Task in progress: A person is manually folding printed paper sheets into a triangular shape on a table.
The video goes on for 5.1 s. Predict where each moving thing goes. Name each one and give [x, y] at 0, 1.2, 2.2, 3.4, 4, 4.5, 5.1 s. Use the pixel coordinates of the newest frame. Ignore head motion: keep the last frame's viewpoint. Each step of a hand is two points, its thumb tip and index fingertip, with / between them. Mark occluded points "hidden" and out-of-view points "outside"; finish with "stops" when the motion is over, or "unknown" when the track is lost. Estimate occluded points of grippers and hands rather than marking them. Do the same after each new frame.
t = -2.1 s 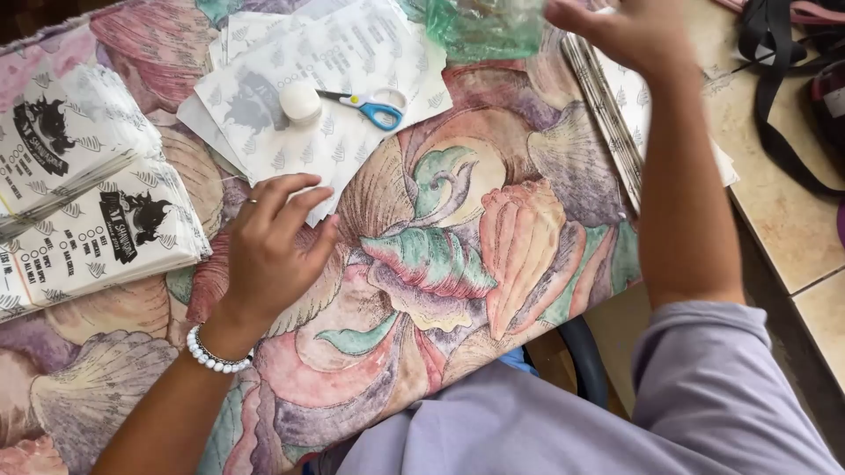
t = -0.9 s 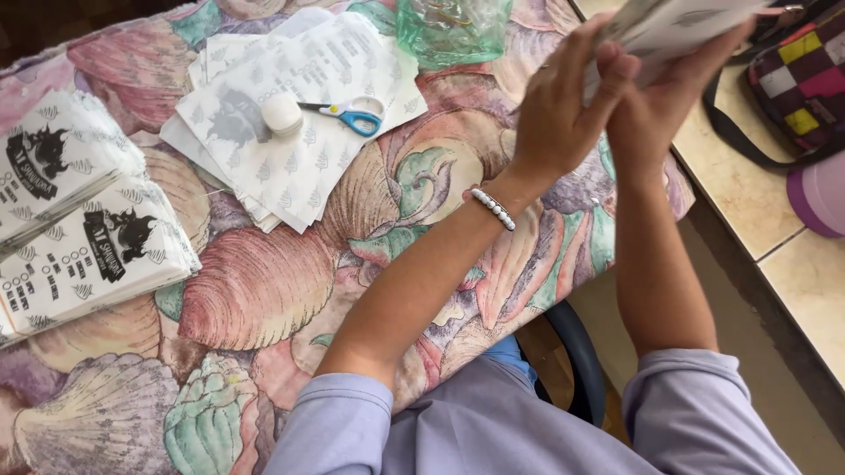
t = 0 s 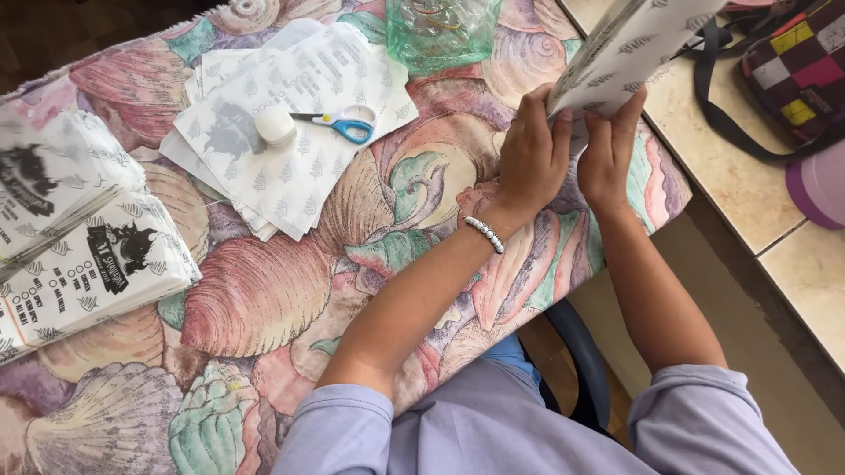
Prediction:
stack of folded leaf-print paper wrappers: [627, 53] [598, 136] stops
small white glue jar: [275, 127] [303, 113] [469, 88] stops
blue-handled scissors: [337, 123] [334, 115] hidden [328, 112] [331, 66] [345, 28] [367, 46]
thin bunch of printed white paper sheets: [288, 125] [288, 125] [299, 106] [293, 113] [293, 125] [286, 119] [317, 139]
left hand: [565, 111]/[557, 93] [303, 185]/[292, 143] [308, 163]/[299, 122] [229, 118]/[158, 86] [209, 114]/[194, 96] [194, 106]/[190, 108] [259, 133]/[210, 110]
right hand: [600, 112]/[623, 78] [297, 136]/[280, 101] [364, 77]/[358, 75] [334, 105]/[317, 98] [338, 73]/[332, 63] [354, 37]/[345, 32] [364, 24]/[353, 30]

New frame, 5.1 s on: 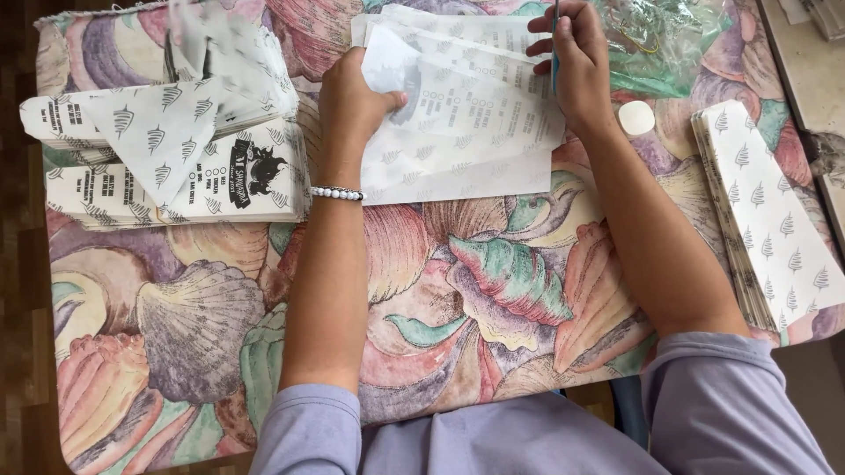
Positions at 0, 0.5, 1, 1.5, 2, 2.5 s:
blue-handled scissors: [556, 46] [494, 36] [478, 48] [483, 83] stops
thin bunch of printed white paper sheets: [459, 121] [451, 138] [418, 169] [450, 232] [451, 266] [467, 292]
left hand: [407, 98]/[373, 62] [392, 123]/[346, 74] [351, 163]/[332, 168] [381, 225]/[359, 203] [367, 234]/[359, 247] [363, 244]/[362, 250]
right hand: [563, 22]/[549, 25] [510, 44]/[503, 39] [481, 54]/[478, 48] [586, 184]/[504, 106] [507, 241]/[493, 184] [435, 224]/[433, 205]

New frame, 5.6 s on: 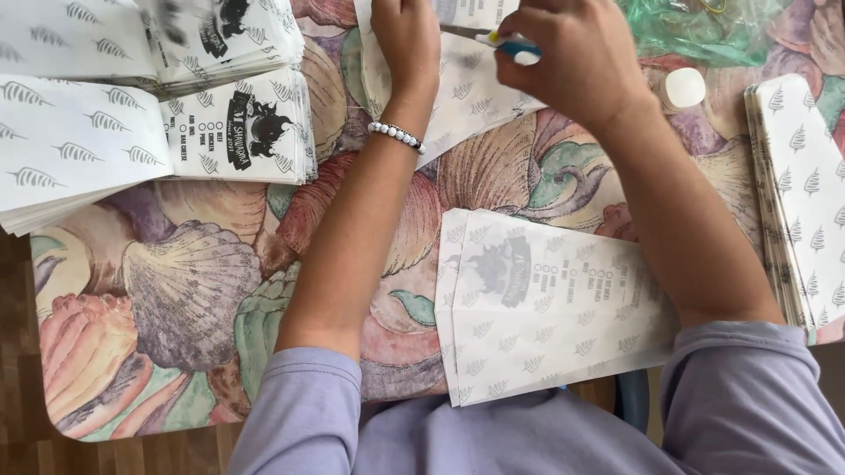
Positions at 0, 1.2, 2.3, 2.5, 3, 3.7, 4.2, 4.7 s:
blue-handled scissors: [496, 40] [511, 64] [511, 64] hidden hidden hidden hidden hidden
thin bunch of printed white paper sheets: [554, 306] [554, 306] [486, 319] [459, 296] [454, 247] [458, 229] [464, 247] [474, 236]
left hand: outside [407, 280]/[381, 227] [420, 324]/[409, 273] [383, 295]/[392, 272] [313, 286]/[309, 249] [321, 258]/[324, 232] [354, 249]/[368, 230] [355, 279]/[368, 239]
right hand: [508, 39]/[499, 40] [485, 114]/[513, 79] [487, 266]/[514, 245] [521, 309]/[530, 173] [565, 281]/[601, 226] [576, 269]/[621, 244] [567, 283]/[654, 188] [588, 274]/[667, 203]

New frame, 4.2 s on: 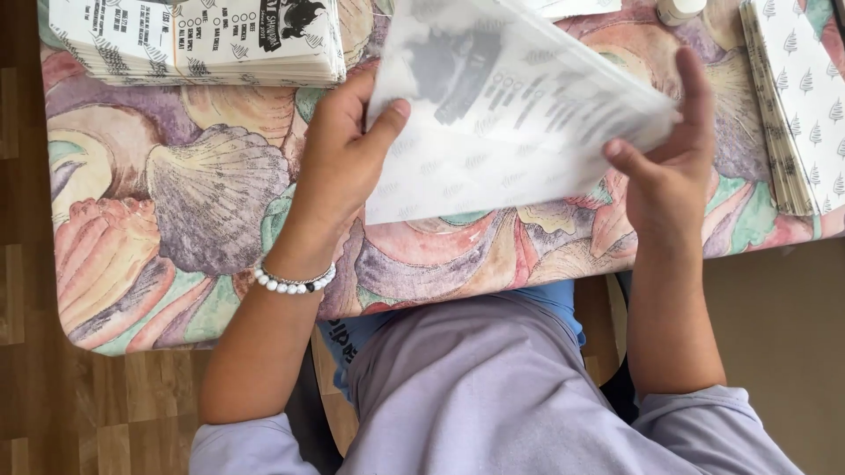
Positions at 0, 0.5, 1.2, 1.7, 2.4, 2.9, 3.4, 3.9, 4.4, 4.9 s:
thin bunch of printed white paper sheets: [508, 112] [517, 102] [503, 106] [491, 115] [508, 167] [505, 157] [504, 131] [501, 186] [498, 162] [496, 145]
left hand: [407, 103]/[419, 90] [417, 111]/[423, 87] [376, 129]/[382, 116] [366, 140]/[369, 117] [370, 154]/[387, 146] [404, 178]/[399, 197] [392, 162]/[395, 141] [390, 188]/[400, 166] [373, 169]/[384, 168] [370, 161]/[375, 151]
right hand: [604, 150]/[683, 49] [619, 152]/[691, 76] [606, 145]/[676, 97] [592, 151]/[652, 103] [611, 155]/[662, 108] [621, 152]/[667, 105] [601, 160]/[663, 109] [618, 161]/[673, 97] [601, 166]/[652, 123] [589, 169]/[647, 113]

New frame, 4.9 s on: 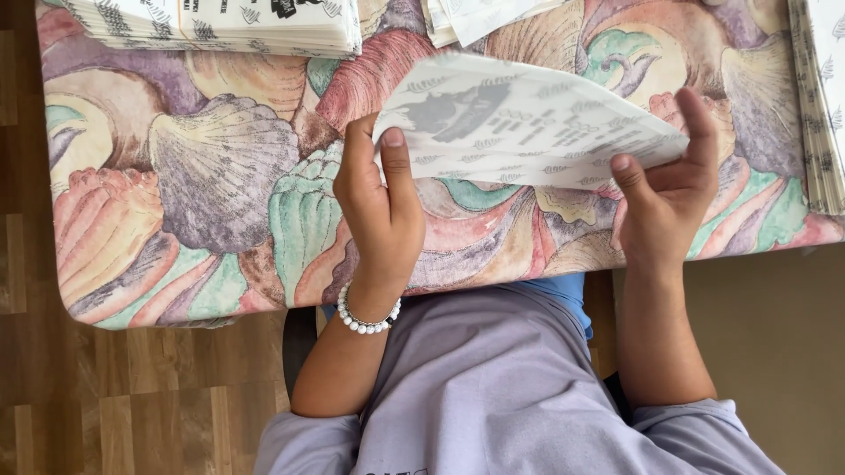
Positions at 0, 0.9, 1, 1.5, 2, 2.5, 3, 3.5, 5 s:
thin bunch of printed white paper sheets: [522, 125] [534, 230] [524, 213] [511, 188] [508, 187] [508, 184] [506, 187] [523, 183] [519, 190]
left hand: [388, 136]/[393, 126] [375, 182]/[360, 118] [452, 124]/[427, 39] [425, 92]/[423, 120] [435, 93]/[427, 107] [434, 104]/[440, 105] [397, 101]/[391, 116] [440, 138]/[460, 102] [438, 151]/[485, 110]
right hand: [618, 155]/[685, 97] [579, 130]/[574, 133] [535, 119]/[534, 122] [524, 100]/[512, 105] [530, 112]/[512, 109] [537, 114]/[488, 109] [536, 115]/[471, 110] [543, 112]/[487, 113] [606, 130]/[530, 110]

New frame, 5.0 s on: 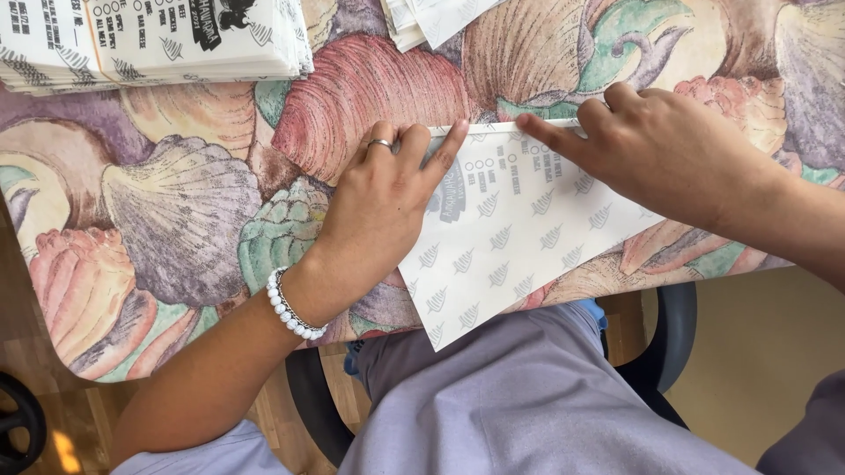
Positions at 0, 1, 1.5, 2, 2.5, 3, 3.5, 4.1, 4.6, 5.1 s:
thin bunch of printed white paper sheets: [512, 214] [518, 216] [514, 208] [519, 213] [517, 211] [504, 225] [516, 219] [561, 221] [570, 163] [565, 180]
left hand: [415, 176]/[466, 123] [434, 186]/[478, 124] [445, 177]/[483, 118] [440, 176]/[481, 118] [458, 172]/[479, 120] [459, 170]/[496, 124] [456, 137]/[486, 125] [493, 230]/[468, 213] [427, 134]/[431, 124] [425, 220]/[437, 213]
right hand: [617, 132]/[522, 115] [604, 131]/[603, 125] [547, 131]/[523, 114] [639, 128]/[620, 117] [637, 134]/[604, 110] [522, 145]/[511, 134] [590, 126]/[569, 109] [628, 204]/[646, 110] [591, 67]/[579, 52] [488, 275]/[485, 253]

